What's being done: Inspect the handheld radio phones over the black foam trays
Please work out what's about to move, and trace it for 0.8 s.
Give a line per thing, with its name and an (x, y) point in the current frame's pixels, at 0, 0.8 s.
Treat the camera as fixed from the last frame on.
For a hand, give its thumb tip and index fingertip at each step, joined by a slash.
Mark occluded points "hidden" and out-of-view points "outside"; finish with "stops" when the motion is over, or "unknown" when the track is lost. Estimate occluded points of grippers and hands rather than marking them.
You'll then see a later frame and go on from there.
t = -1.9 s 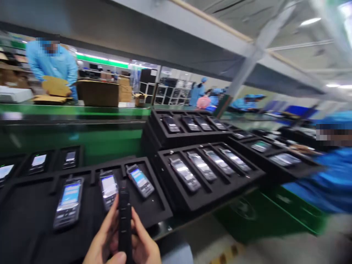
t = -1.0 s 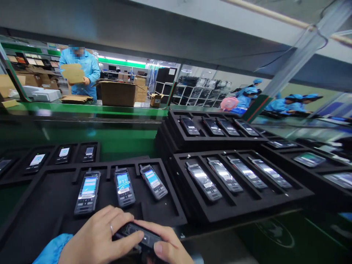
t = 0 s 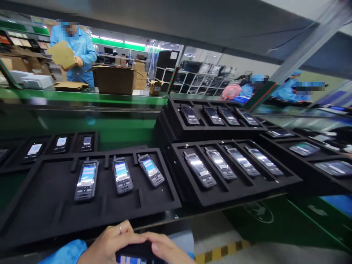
black handheld radio phone: (137, 255) (126, 240)
left hand: outside/(146, 238) outside/(112, 207)

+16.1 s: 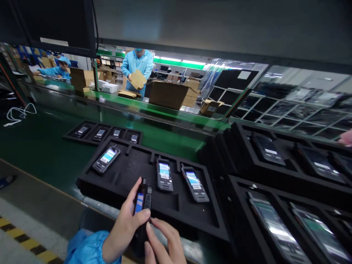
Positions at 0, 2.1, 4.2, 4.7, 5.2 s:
black handheld radio phone: (142, 213) (153, 220) (137, 170) stops
black handheld radio phone: (164, 175) (164, 175) hidden (141, 212) (139, 206)
left hand: (148, 205)/(140, 179) (152, 249)/(151, 189) unknown

